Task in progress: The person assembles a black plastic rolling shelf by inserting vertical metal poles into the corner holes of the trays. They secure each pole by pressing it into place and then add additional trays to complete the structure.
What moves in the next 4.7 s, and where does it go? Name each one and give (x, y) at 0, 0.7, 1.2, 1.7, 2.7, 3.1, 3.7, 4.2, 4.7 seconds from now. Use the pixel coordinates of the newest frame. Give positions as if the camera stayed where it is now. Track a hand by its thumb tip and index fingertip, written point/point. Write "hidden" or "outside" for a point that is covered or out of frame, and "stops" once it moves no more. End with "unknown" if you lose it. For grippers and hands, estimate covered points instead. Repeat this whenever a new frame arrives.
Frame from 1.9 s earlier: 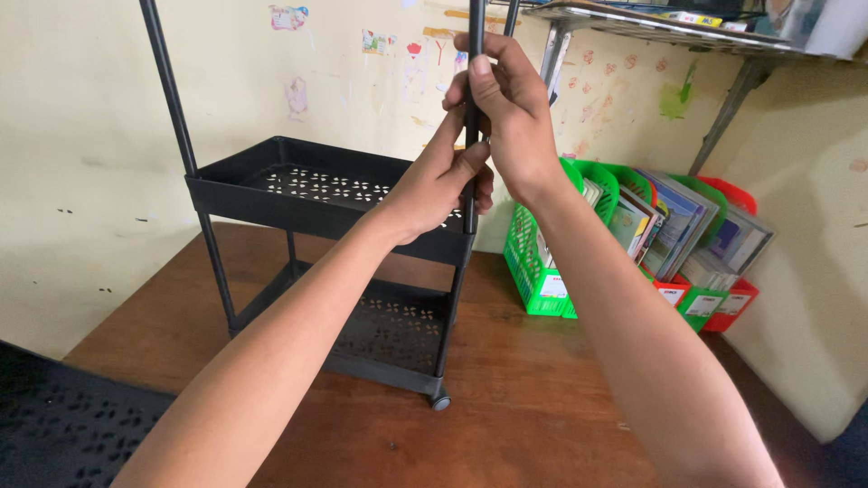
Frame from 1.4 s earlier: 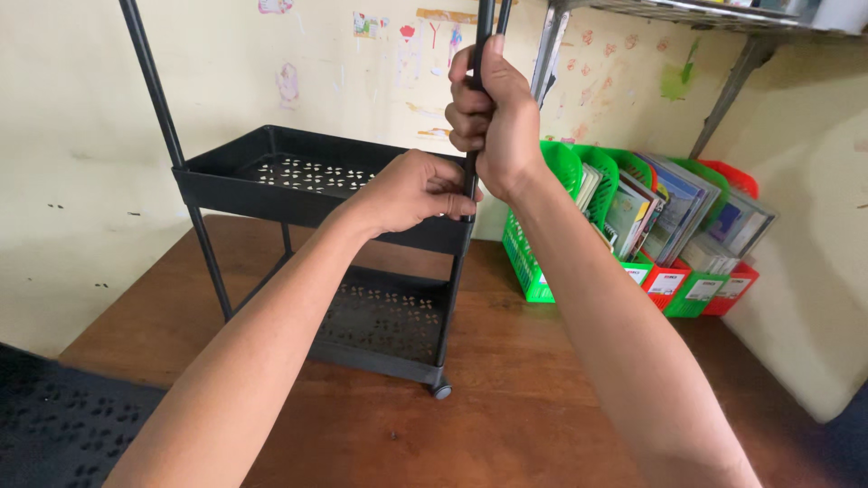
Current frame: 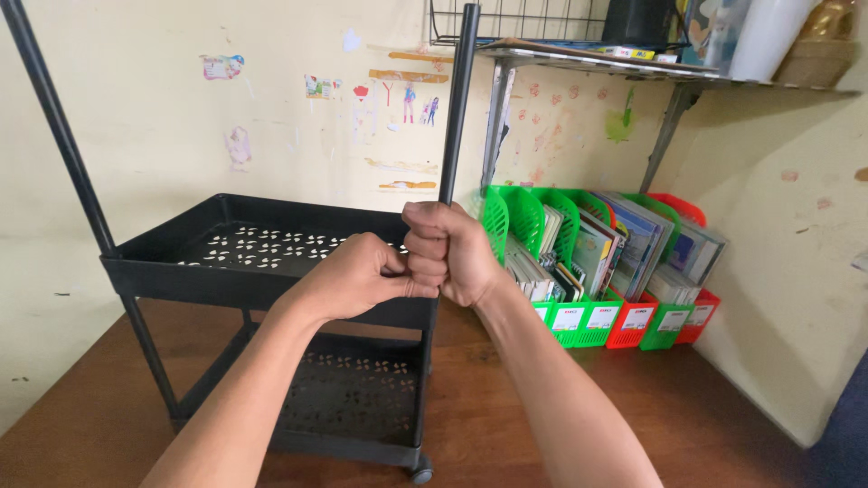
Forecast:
black metal pole: (453, 142) (444, 144) (443, 162) (446, 158) (430, 141) (435, 158) (425, 165) stops
left hand: (426, 296)/(398, 298) (409, 331)/(403, 311) (413, 326)/(408, 310) (413, 330)/(407, 311) (424, 317)/(396, 298) (424, 320)/(395, 303) (423, 332)/(388, 308) (428, 292)/(379, 310) (429, 302)/(376, 319)
right hand: (414, 202)/(448, 230) (405, 227)/(441, 246) (418, 204)/(412, 238) (405, 229)/(443, 244) (396, 137)/(437, 169) (410, 135)/(431, 177) (398, 148)/(432, 181) (383, 114)/(415, 147) (430, 7)/(450, 54)

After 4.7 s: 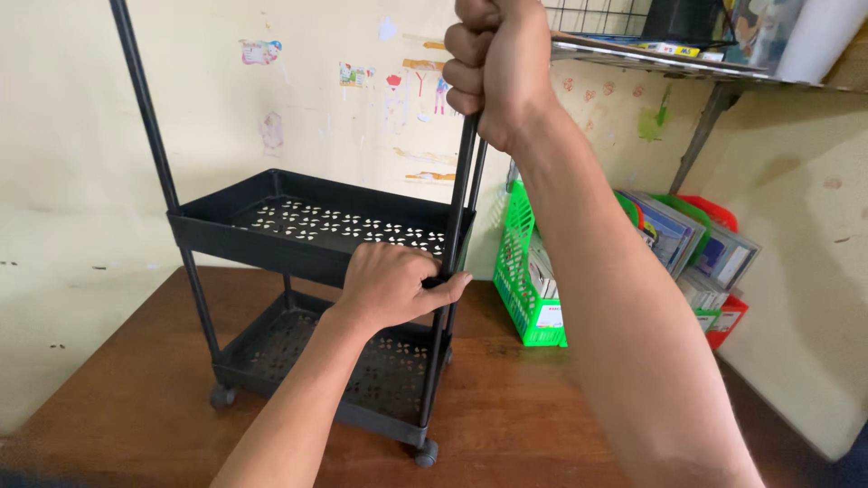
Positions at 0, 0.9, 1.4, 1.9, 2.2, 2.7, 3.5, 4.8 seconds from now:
black plastic rolling shelf cart: (319, 237) (324, 232) (336, 228) (344, 235) (344, 233) (306, 239) (345, 245) (313, 230)
black metal pole: (468, 142) (444, 138) (241, 117) (238, 131) (238, 123) (173, 114) (196, 94) (254, 120)
left hand: (466, 280)/(413, 294) (443, 272)/(405, 292) (286, 255)/(293, 225) (272, 237)/(270, 230) (272, 239)/(252, 222) (410, 255)/(385, 238) (255, 237)/(232, 255) (411, 273)/(387, 252)
right hand: outside/(506, 34) outside/(465, 60) (449, 196)/(459, 178) (415, 236)/(405, 224) (419, 239)/(412, 252) (418, 240)/(395, 238) (474, 216)/(469, 206) (425, 268)/(417, 244)

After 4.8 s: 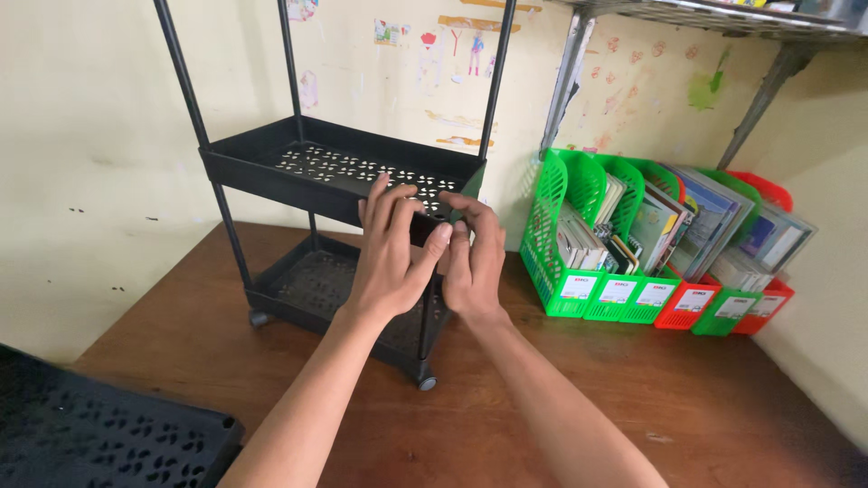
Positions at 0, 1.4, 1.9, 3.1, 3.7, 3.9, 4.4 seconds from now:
black plastic rolling shelf cart: (346, 179) (399, 196) (392, 188) (411, 201) (428, 190) stops
black metal pole: (289, 54) (433, 73) (463, 55) (601, 89) (591, 98) (591, 98) hidden
left hand: (444, 229)/(420, 208) (310, 200)/(334, 201) (438, 230)/(410, 180) (270, 182)/(284, 175) (266, 247)/(249, 214) (226, 330)/(219, 304) (33, 486)/(31, 464)
right hand: (459, 225)/(451, 200) (476, 203)/(465, 189) (469, 217)/(461, 190) (548, 196)/(538, 184) (568, 218)/(586, 199) (483, 283)/(493, 259) (169, 440)/(142, 440)

